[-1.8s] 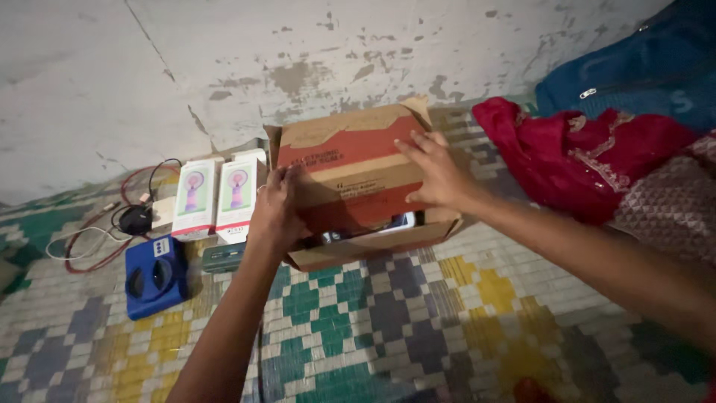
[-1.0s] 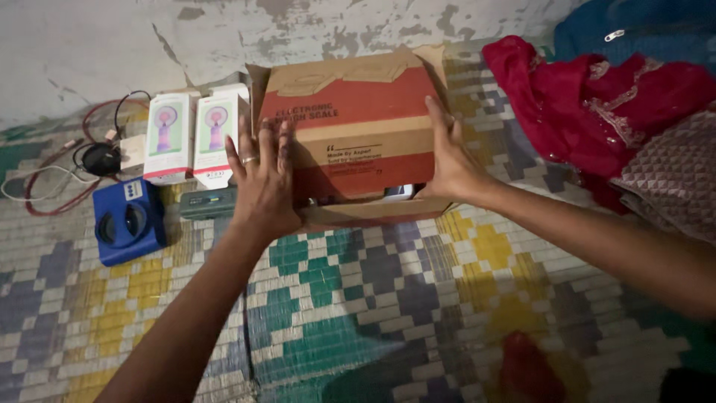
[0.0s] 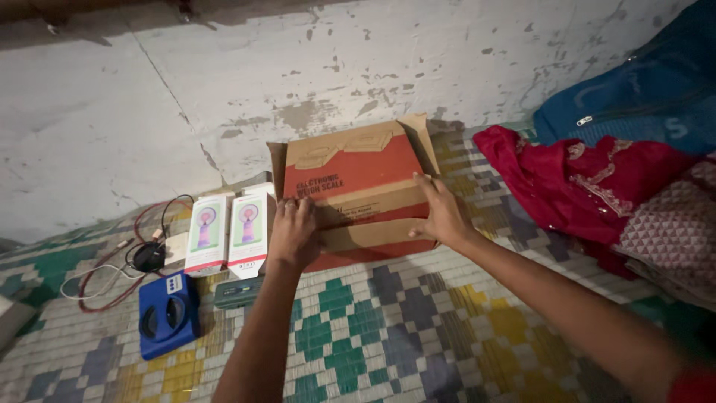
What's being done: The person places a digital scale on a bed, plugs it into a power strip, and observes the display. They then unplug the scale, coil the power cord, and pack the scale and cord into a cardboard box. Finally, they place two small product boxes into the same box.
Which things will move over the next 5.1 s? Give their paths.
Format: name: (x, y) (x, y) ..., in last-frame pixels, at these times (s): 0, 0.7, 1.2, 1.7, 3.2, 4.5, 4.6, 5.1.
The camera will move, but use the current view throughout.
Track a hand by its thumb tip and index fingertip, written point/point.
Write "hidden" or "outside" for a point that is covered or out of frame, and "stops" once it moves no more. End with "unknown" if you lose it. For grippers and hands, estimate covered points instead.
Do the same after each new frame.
brown and orange cardboard scale box: (356, 193) (364, 204) (364, 190) (371, 188) (369, 199) (358, 187) (357, 186) (362, 197)
left hand: (317, 239)/(309, 209) (307, 179)/(289, 198) (311, 198)/(291, 208) (317, 196)/(298, 202) (375, 247)/(375, 194) (336, 237)/(341, 192) (330, 227)/(332, 191) (331, 242)/(335, 205)
right hand: (409, 236)/(417, 172) (398, 157)/(402, 160) (417, 171)/(416, 169) (417, 180)/(432, 198) (416, 179)/(438, 168) (398, 249)/(404, 184) (412, 247)/(406, 187) (399, 207)/(399, 174)

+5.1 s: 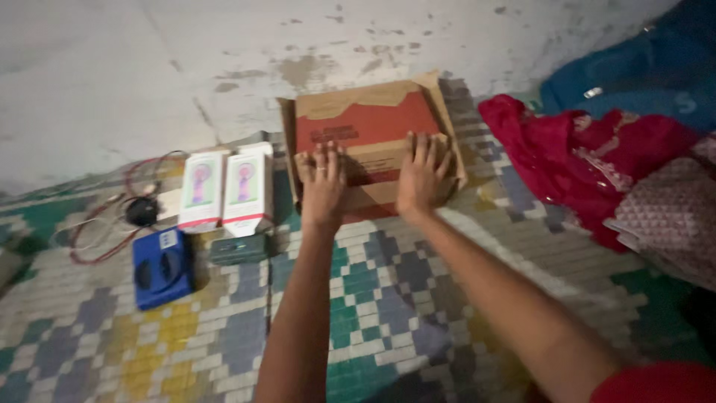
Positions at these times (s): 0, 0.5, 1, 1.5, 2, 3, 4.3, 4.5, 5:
white mini fan product box: (245, 188) (245, 188) (241, 171) (245, 210) (349, 256) (349, 239) (345, 245) stops
left hand: (335, 192)/(341, 153) (211, 268)/(173, 236) (229, 221)/(227, 218) (182, 202)/(179, 187) (310, 259)/(299, 242) (219, 210)/(198, 201) (294, 248)/(282, 252) (306, 239)/(297, 249) (299, 270)/(293, 243)
right hand: (408, 159)/(413, 120) (259, 224)/(254, 200) (236, 192)/(257, 198) (262, 213)/(269, 204) (369, 232)/(369, 239) (259, 221)/(264, 219) (351, 273)/(330, 224) (352, 271)/(321, 234) (347, 281)/(336, 233)

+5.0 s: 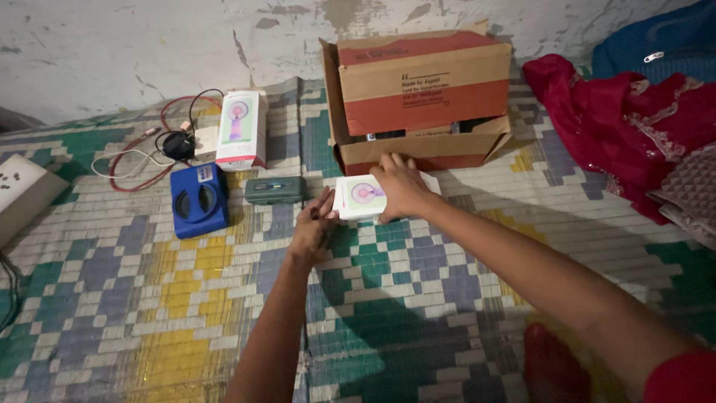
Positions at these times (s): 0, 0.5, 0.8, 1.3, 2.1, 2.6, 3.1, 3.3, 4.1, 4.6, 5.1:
brown and orange cardboard scale box: (420, 101) (420, 101) (420, 101) (420, 101) (420, 101) (420, 101) (420, 101) (420, 101) (403, 72) (411, 81) (418, 91)
white mini fan product box: (383, 195) (383, 194) (384, 183) (372, 179) stops
white mini fan product box: (241, 130) (241, 130) (241, 130) (237, 112) (322, 78) (474, 102) (470, 176) (465, 177) (465, 168) stops
left hand: (336, 215)/(329, 191) (355, 202)/(335, 181) (324, 182)/(311, 164) (264, 137)/(214, 125) (305, 122)/(273, 37) (452, 138)/(426, 78) (452, 196)/(451, 158) (444, 188)/(453, 156) (383, 142)/(386, 62) (381, 106)/(392, 70) (292, 158)/(260, 125)
right hand: (384, 224)/(376, 178) (381, 215)/(367, 176) (355, 205)/(348, 173) (265, 126)/(272, 117) (375, 51)/(363, 52) (528, 74)/(501, 83) (506, 166)/(508, 169) (499, 165)/(502, 168) (428, 118)/(432, 52) (438, 132)/(442, 60) (344, 149)/(338, 118)

